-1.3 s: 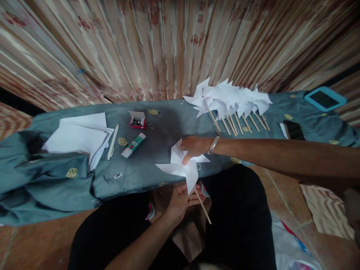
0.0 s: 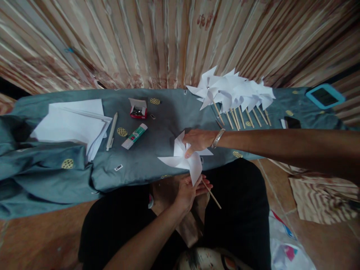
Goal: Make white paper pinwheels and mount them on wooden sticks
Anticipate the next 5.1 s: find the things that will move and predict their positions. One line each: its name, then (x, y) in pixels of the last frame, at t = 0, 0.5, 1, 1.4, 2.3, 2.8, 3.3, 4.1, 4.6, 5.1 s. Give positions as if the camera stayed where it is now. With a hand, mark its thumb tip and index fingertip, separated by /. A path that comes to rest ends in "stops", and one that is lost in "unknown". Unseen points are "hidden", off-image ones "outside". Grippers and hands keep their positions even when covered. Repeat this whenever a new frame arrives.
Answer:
white paper pinwheel on wooden stick: (187, 157) (186, 157) (187, 157) (187, 157) (187, 157) (187, 157) (189, 157) (190, 115) (194, 100) (190, 104)
left hand: (206, 175)/(205, 178) (205, 176)/(204, 180) (198, 179)/(199, 185) (194, 178)/(194, 189) (197, 196)/(193, 194) (196, 195)/(194, 194) (198, 197)/(194, 195) (204, 167)/(195, 163) (203, 144)/(196, 142) (199, 141)/(194, 141)
right hand: (186, 157)/(186, 148) (186, 158)/(186, 148) (185, 158)/(187, 148) (186, 158)/(187, 148) (186, 159)/(188, 148) (186, 159)/(186, 148) (190, 144)/(191, 141) (205, 140)/(200, 130) (205, 121)/(202, 116) (222, 107)/(218, 109)

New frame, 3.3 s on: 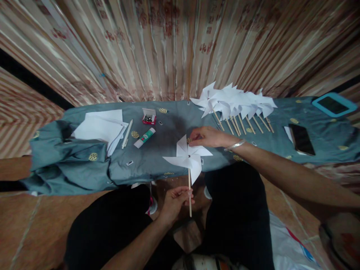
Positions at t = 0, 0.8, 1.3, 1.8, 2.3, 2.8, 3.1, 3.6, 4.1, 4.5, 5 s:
white paper pinwheel on wooden stick: (188, 156) (187, 119) (192, 108) (190, 111) (192, 110) (189, 108) (187, 108) (188, 108) (189, 107) (188, 108) (193, 109)
left hand: (194, 190)/(192, 191) (197, 160)/(192, 159) (199, 143)/(194, 143) (196, 142)/(193, 142) stops
right hand: (190, 145)/(192, 143) (198, 138)/(197, 132) (200, 124)/(199, 121) (216, 114)/(215, 116) (208, 114)/(208, 113) (205, 116)/(207, 122) (200, 119)/(202, 125) (196, 122)/(198, 129) (193, 123)/(194, 131) (209, 114)/(209, 123) (212, 113)/(212, 115)

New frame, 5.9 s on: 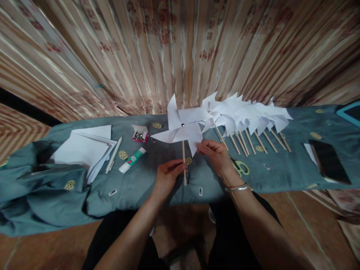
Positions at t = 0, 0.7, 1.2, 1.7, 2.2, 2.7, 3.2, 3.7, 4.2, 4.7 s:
white paper pinwheel on wooden stick: (183, 126) (185, 127) (190, 128) (187, 126) (184, 125) (184, 124) (184, 125) (185, 125) (186, 126) (193, 129)
left hand: (188, 164)/(186, 162) (190, 165)/(188, 163) (191, 167)/(189, 165) (190, 164)/(187, 162) (188, 163)/(186, 161) (188, 162)/(186, 161) (189, 163)/(187, 161) (189, 164)/(188, 162) (189, 165)/(188, 162) (194, 169)/(192, 168)
right hand: (196, 145)/(199, 151) (186, 153)/(188, 159) (216, 134)/(216, 131) (208, 138)/(209, 138) (202, 143)/(203, 148) (196, 147)/(197, 153) (191, 150)/(194, 158) (188, 153)/(190, 160) (185, 155)/(188, 161) (224, 130)/(221, 130)

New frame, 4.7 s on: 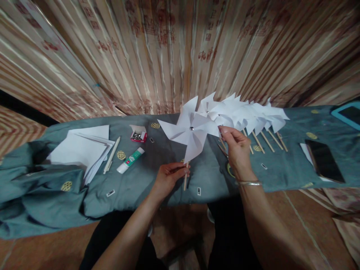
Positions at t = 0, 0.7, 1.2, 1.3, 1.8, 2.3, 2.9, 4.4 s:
white paper pinwheel on wooden stick: (191, 129) (188, 128) (185, 125) stops
right hand: (222, 130)/(219, 130) (212, 134)/(213, 139) (204, 141)/(206, 148) (202, 142)/(205, 149) (195, 147)/(199, 156) (188, 151)/(192, 159) (212, 135)/(210, 146) (204, 142)/(206, 149)

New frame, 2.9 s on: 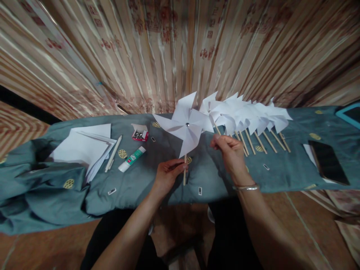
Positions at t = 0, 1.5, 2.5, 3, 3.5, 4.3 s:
white paper pinwheel on wooden stick: (187, 125) (186, 124) (188, 126) (190, 124) (205, 115) (200, 116)
right hand: (213, 135)/(212, 145) (206, 141)/(208, 149) (187, 154)/(192, 161) (187, 154)/(189, 160) (208, 139)/(210, 144) (206, 133)/(211, 135)

